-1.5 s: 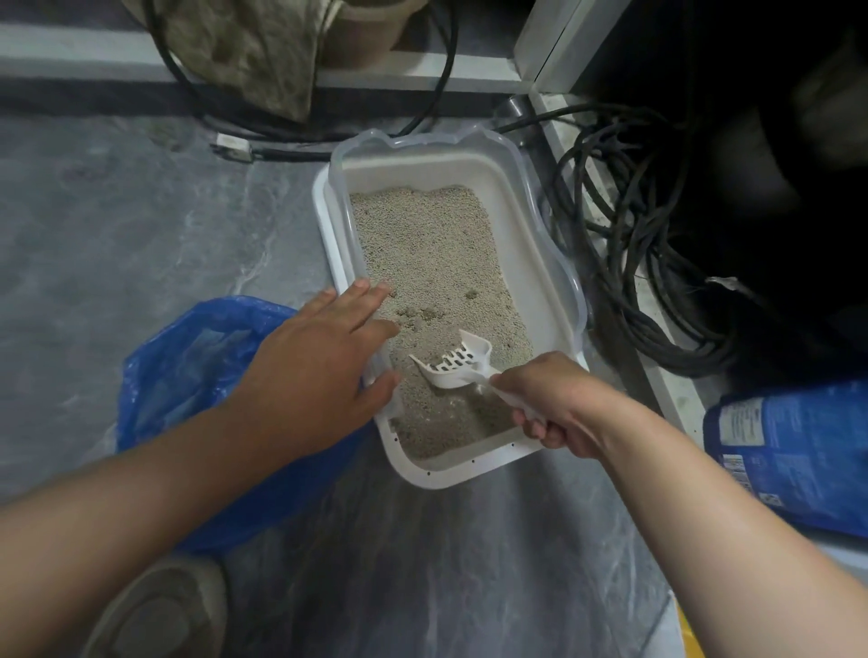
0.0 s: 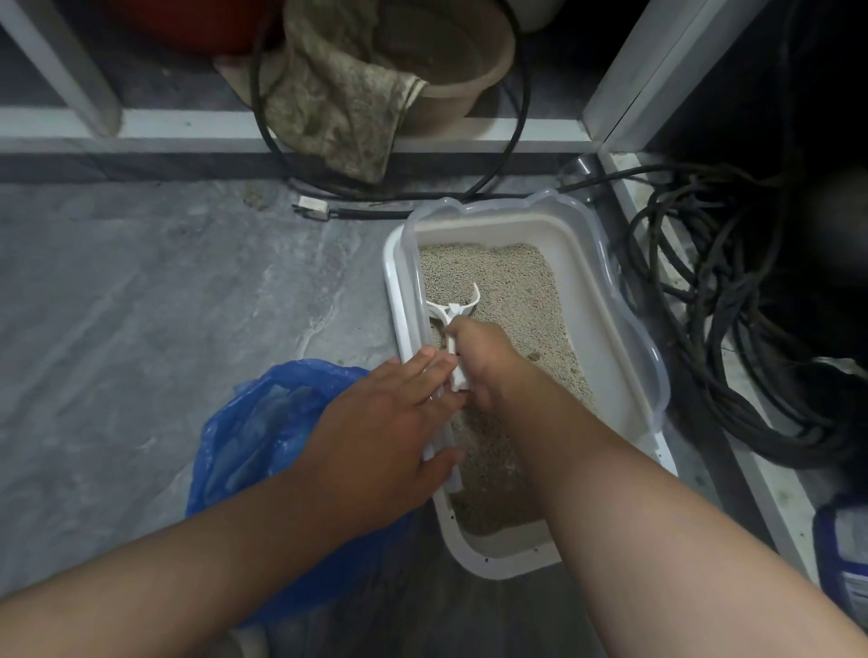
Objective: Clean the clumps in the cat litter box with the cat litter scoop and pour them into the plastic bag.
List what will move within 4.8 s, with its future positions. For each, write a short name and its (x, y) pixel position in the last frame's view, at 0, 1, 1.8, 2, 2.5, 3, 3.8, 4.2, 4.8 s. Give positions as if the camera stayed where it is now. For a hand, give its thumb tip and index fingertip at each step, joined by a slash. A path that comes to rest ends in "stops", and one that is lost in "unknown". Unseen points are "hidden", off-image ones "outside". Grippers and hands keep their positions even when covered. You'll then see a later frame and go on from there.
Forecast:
white slotted litter scoop: (453, 315) (534, 413) (543, 452) (546, 456) (552, 453) (547, 459) (544, 463) (546, 448) (384, 476)
blue plastic bag: (292, 468) (292, 468) (292, 468) (292, 468) (292, 468) (292, 468) (292, 468) (292, 468) (298, 490)
left hand: (462, 452)/(464, 394) (465, 456)/(461, 395) (480, 449)/(480, 387) (481, 450)/(481, 390) (482, 451)/(482, 388) (480, 454)/(480, 392) (478, 451)/(479, 387) (481, 447)/(486, 378) (253, 411)/(291, 333)
right hand: (445, 331)/(436, 342) (537, 452)/(537, 493) (547, 500)/(543, 539) (549, 501)/(543, 540) (558, 499)/(552, 540) (549, 506)/(543, 542) (549, 513)/(545, 550) (552, 506)/(551, 547) (412, 568)/(418, 588)

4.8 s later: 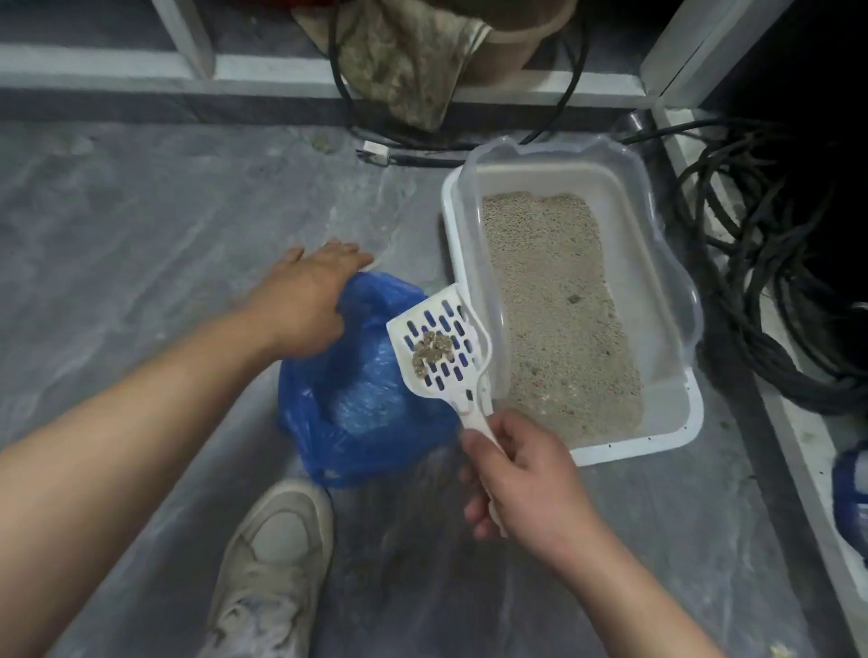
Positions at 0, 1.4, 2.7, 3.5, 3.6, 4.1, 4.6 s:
white slotted litter scoop: (448, 361) (368, 334) (631, 385) (541, 405) (543, 393) (575, 377) (588, 326)
blue plastic bag: (366, 383) (330, 350) (310, 339) stops
left hand: (334, 311)/(366, 249) (272, 287)/(297, 228) (542, 375)/(539, 304) (521, 364)/(498, 354) (518, 361)/(497, 353) (511, 357)/(506, 307) (477, 381)/(518, 310)
right hand: (468, 433)/(472, 449) (395, 387)/(393, 390) (643, 422)/(631, 436) (565, 422)/(553, 437) (560, 417)/(548, 429) (592, 399)/(579, 410) (600, 348)/(587, 360)

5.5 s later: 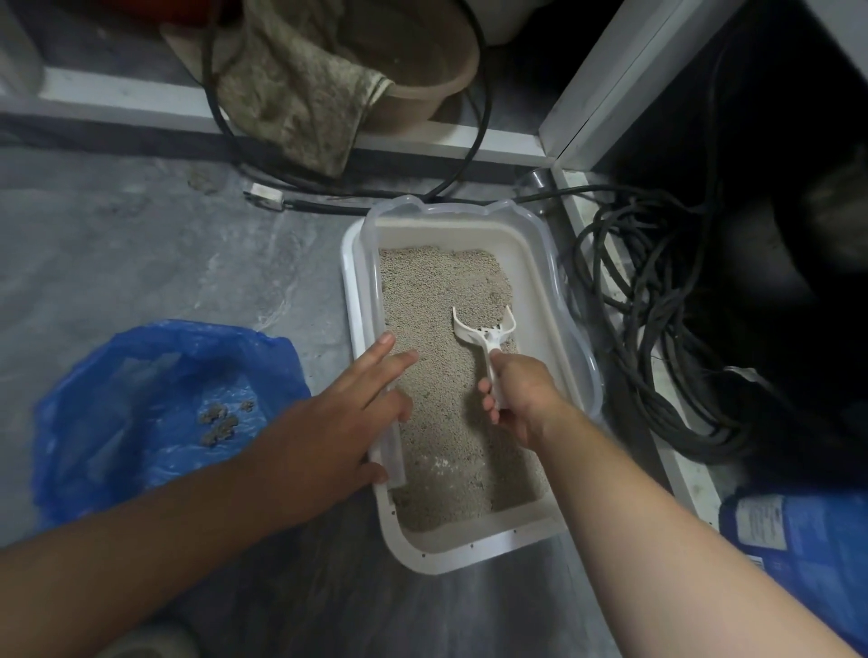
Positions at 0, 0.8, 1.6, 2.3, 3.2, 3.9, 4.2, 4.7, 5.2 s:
white slotted litter scoop: (486, 336) (487, 370) (410, 348) (409, 303) (477, 397) (484, 431) (488, 433) (492, 421) (393, 401)
left hand: (390, 488)/(410, 420) (395, 483)/(410, 418) (386, 472)/(401, 414) (352, 470)/(389, 427) (379, 478)/(385, 439) (385, 483)/(387, 438) (385, 480)/(389, 438) (383, 479)/(411, 405) (232, 394)/(249, 292)
right hand: (497, 357)/(481, 365) (494, 415)/(480, 427) (421, 378)/(403, 396) (415, 333)/(398, 349) (489, 456)/(479, 481) (496, 493)/(486, 523) (503, 493)/(492, 525) (510, 488)/(497, 510) (413, 513)/(400, 512)

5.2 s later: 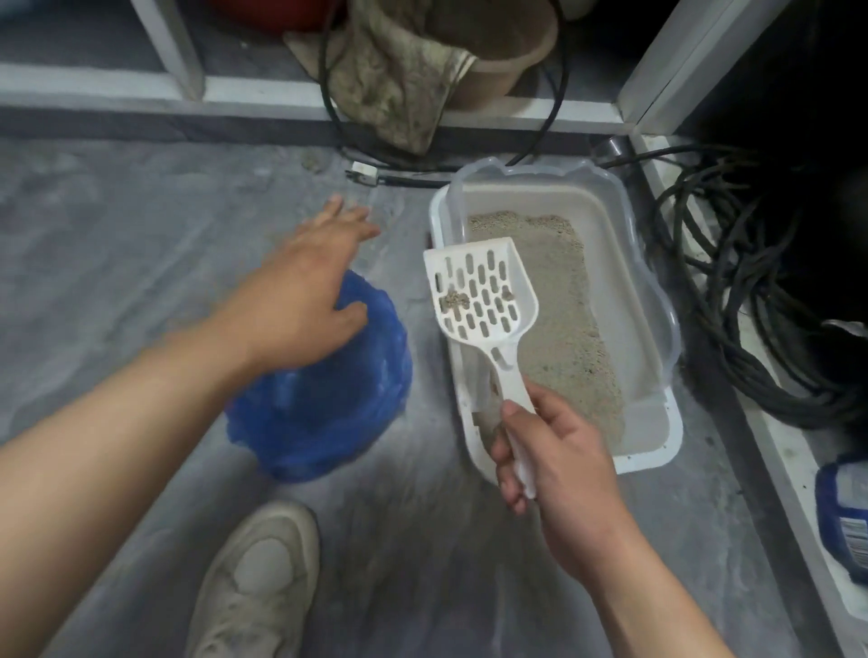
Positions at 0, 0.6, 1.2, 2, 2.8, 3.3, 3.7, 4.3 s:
white slotted litter scoop: (487, 312) (349, 368) (361, 344) (370, 364) (385, 369) (378, 379) (592, 314) (617, 347)
blue plastic bag: (323, 387) (311, 370) (307, 371) (308, 372) (318, 379) (320, 386) (337, 357) (337, 357)
left hand: (360, 306)/(370, 230) (256, 314)/(294, 253) (252, 318)/(292, 252) (264, 310)/(299, 248) (293, 308)/(327, 243) (304, 304)/(335, 238) (446, 281)/(441, 228) (501, 367)/(498, 287)
right hand: (502, 405)/(492, 402) (382, 447)/(376, 436) (386, 425)/(381, 406) (405, 433)/(400, 401) (419, 447)/(416, 410) (415, 455)/(409, 437) (632, 406)/(619, 426) (668, 391)/(654, 373)

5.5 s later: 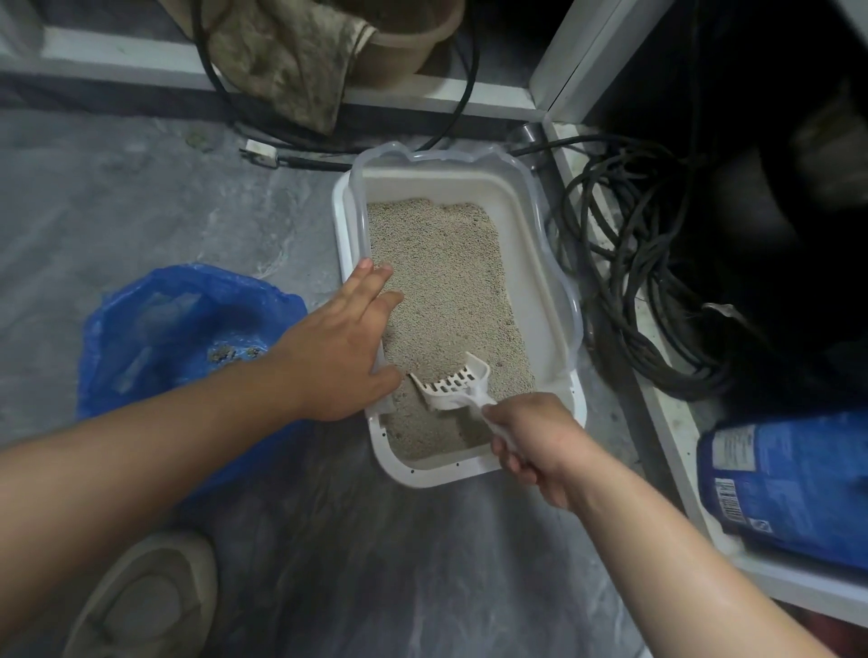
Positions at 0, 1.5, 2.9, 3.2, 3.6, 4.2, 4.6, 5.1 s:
white slotted litter scoop: (458, 389) (482, 371) (469, 256) (464, 250) (469, 225) (472, 267) (484, 302) (486, 324)
right hand: (484, 412)/(491, 431) (485, 398)/(479, 391) (471, 275)/(460, 286) (468, 258)/(456, 278) (473, 253)/(460, 267) (479, 306)/(466, 320) (497, 343)/(482, 353) (503, 370)/(486, 385)

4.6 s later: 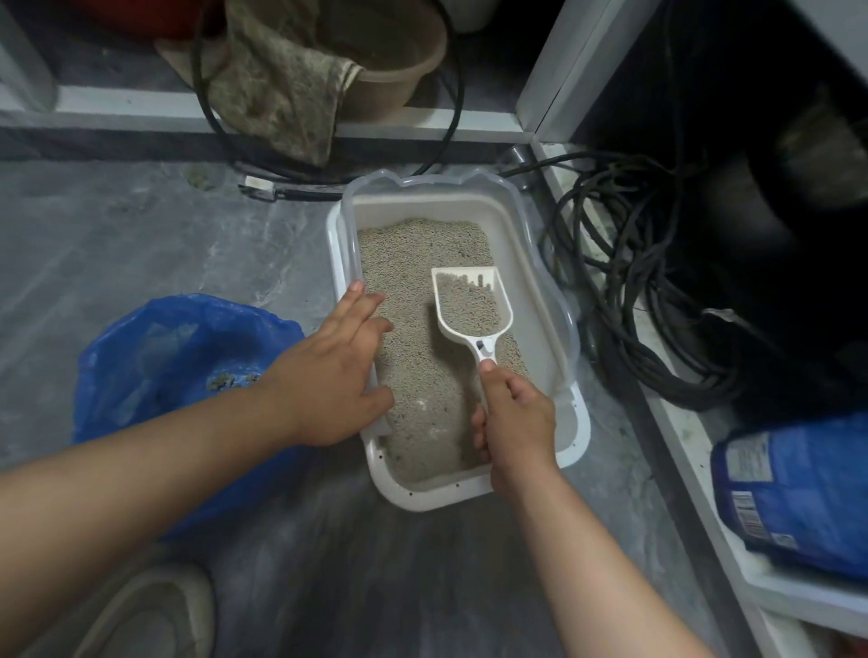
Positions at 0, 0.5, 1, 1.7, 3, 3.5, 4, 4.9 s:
white slotted litter scoop: (475, 317) (478, 340) (472, 343) (474, 346) (238, 396) (243, 387) (257, 381) (248, 351)
blue plastic bag: (187, 393) (187, 393) (187, 393) (187, 393) (205, 415) (204, 414) (204, 414) (183, 402)
left hand: (391, 386)/(392, 320) (391, 387)/(393, 319) (392, 387)/(393, 318) (392, 386)/(392, 317) (120, 367)/(144, 298) (126, 369)/(150, 300) (126, 365)/(150, 296) (62, 344)/(102, 269)
right hand: (490, 358)/(476, 369) (497, 385)/(481, 401) (488, 388)/(476, 413) (492, 395)/(483, 421) (285, 479)/(271, 440) (293, 476)/(287, 413) (304, 484)/(294, 422) (291, 469)/(286, 410)

